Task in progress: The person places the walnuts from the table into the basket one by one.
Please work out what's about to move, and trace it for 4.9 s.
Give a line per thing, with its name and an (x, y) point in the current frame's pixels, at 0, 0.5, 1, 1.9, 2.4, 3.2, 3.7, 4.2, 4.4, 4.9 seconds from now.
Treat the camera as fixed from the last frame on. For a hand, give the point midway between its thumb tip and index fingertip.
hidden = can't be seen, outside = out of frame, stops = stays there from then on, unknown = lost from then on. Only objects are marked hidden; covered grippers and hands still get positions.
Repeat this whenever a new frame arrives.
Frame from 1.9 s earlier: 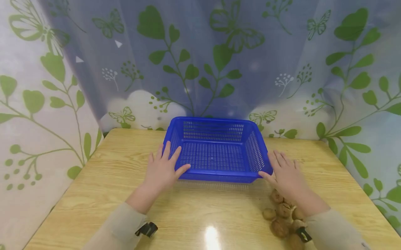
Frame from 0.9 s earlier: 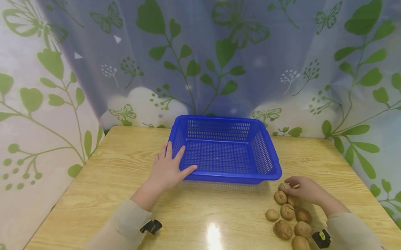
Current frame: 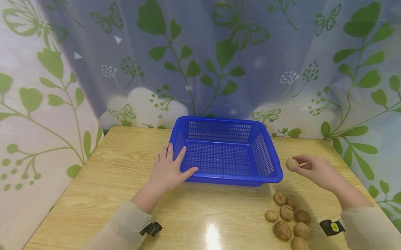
small pale walnut: (292, 164) (275, 152) (254, 140) (223, 129) (207, 133) (190, 142) stops
right hand: (285, 161) (269, 150) (249, 139) (221, 129) (206, 133) (205, 128) (234, 124) (262, 140) (273, 150) (287, 183)

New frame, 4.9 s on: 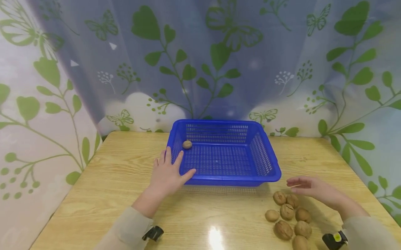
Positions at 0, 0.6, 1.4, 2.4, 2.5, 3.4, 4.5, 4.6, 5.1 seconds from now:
small tan walnut: (293, 200) (292, 200) (295, 172) (243, 136) (238, 134) (209, 133) (197, 146) stops
right hand: (286, 182) (286, 194) (290, 166) (240, 135) (236, 132) (208, 132) (222, 129) (227, 130) (258, 147)

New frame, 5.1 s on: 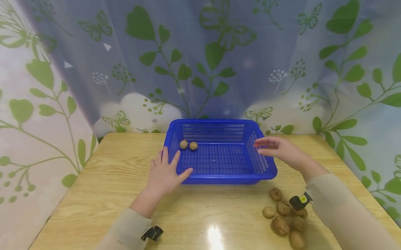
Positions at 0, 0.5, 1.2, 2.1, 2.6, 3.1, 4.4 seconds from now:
darker brown walnut: (300, 212) (300, 212) (300, 212) (298, 194) (294, 171) (264, 149) (211, 128)
right hand: (254, 145) (283, 171) (295, 199) (294, 188) (290, 166) (260, 146) (211, 127)

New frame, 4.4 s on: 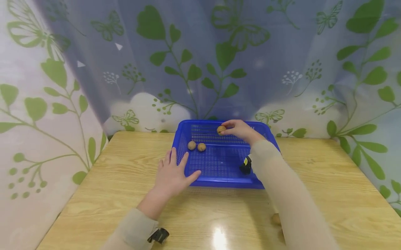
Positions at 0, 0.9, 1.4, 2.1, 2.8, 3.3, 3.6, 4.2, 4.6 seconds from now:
darker brown walnut: (221, 130) (213, 152) stops
right hand: (220, 129) (227, 127) (253, 132) (279, 155) (285, 188) (283, 192) (284, 193) stops

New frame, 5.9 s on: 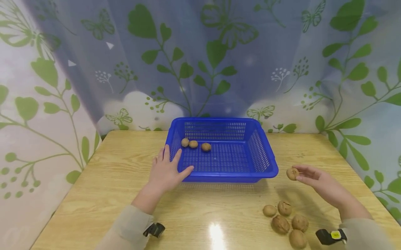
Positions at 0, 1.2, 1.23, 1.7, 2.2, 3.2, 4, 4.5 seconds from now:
ridged tan walnut: (293, 174) (262, 141) (260, 140) (243, 127) (230, 121) (200, 141) stops
right hand: (290, 168) (260, 139) (259, 138) (243, 126) (229, 121) (231, 121) (263, 141) (283, 164)

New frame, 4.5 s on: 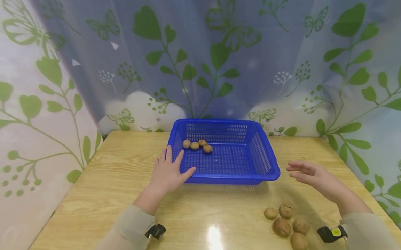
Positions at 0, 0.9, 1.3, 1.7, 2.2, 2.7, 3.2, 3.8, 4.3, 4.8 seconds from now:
cracked tan walnut: (286, 210) (286, 210) (287, 210) (286, 206) (291, 186) (295, 169) (268, 148) (236, 124) (222, 130) (212, 144)
right hand: (285, 166) (282, 198) (281, 203) (282, 197) (286, 179) (289, 165) (264, 144) (233, 123) (223, 126) (231, 124)

